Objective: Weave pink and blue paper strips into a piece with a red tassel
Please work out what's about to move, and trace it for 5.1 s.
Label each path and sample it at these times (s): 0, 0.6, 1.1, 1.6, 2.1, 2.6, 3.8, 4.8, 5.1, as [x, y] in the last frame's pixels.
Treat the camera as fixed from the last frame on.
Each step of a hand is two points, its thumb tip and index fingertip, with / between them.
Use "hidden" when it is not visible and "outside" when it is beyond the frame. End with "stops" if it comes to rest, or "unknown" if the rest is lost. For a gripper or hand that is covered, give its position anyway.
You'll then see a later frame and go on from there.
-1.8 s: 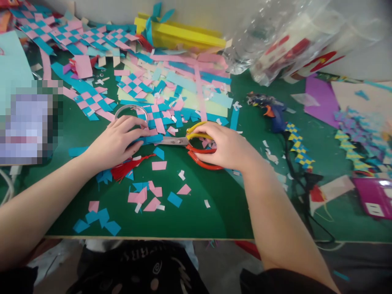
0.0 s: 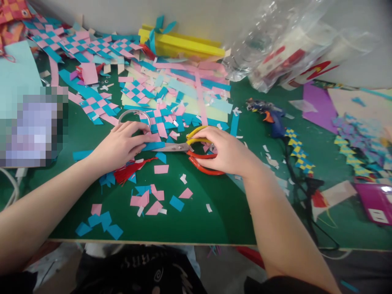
scissors with yellow and red handles: [187, 147] [187, 148] [189, 144] [189, 145] [199, 132] [202, 121] [193, 119] stops
left hand: [144, 143]/[155, 140] [144, 143]/[155, 140] [145, 144]/[156, 136] [143, 144]/[154, 137] [143, 144]/[154, 137] [146, 149]/[151, 137] [138, 143]/[145, 142] [137, 146]/[141, 146] [134, 142]/[141, 143]
right hand: [198, 158]/[192, 144] [198, 158]/[192, 143] [197, 155]/[196, 141] [197, 153]/[195, 141] [205, 145]/[207, 128] [200, 134]/[213, 121] [198, 134]/[203, 120] [185, 130]/[177, 132] [182, 135]/[176, 139]

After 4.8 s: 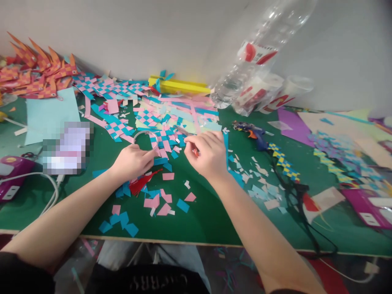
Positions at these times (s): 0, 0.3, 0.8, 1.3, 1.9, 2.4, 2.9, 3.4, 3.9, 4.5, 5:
right hand: [188, 144]/[182, 146] [186, 149]/[181, 152] [183, 151]/[178, 154] [183, 150]/[179, 153] [186, 148]/[181, 151] [184, 149]/[180, 152] stops

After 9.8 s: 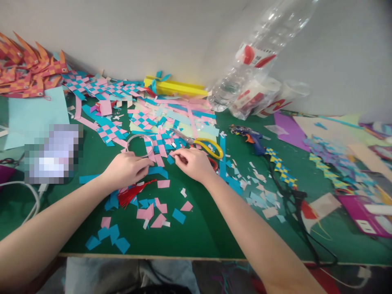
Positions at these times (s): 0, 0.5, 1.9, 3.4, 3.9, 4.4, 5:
long blue paper strip: [156, 171] [155, 171] [158, 163] [160, 155] [160, 156] [159, 159] [159, 159]
left hand: [147, 164]/[152, 166] [147, 165]/[151, 166] [148, 161]/[156, 158] [147, 161]/[154, 154] [151, 163]/[154, 153] [151, 163]/[154, 155] [152, 164]/[155, 156]
right hand: [177, 156]/[173, 157] [169, 167]/[164, 163] [168, 163]/[165, 162] [185, 148]/[184, 146] [185, 149]/[183, 146] [178, 155]/[175, 154] [178, 156]/[174, 154]

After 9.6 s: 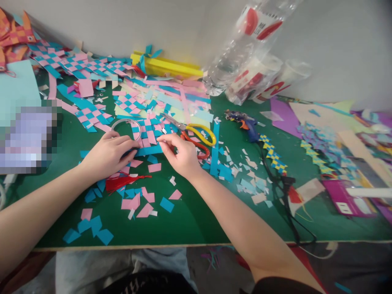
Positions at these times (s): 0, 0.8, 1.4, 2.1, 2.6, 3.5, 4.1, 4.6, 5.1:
right hand: [162, 144]/[157, 143] [161, 144]/[157, 144] [161, 146]/[156, 146] [160, 148]/[155, 148] [160, 147]/[155, 147] [154, 151]/[154, 146] [153, 153]/[153, 148] [155, 152]/[153, 148] [157, 151]/[152, 149]

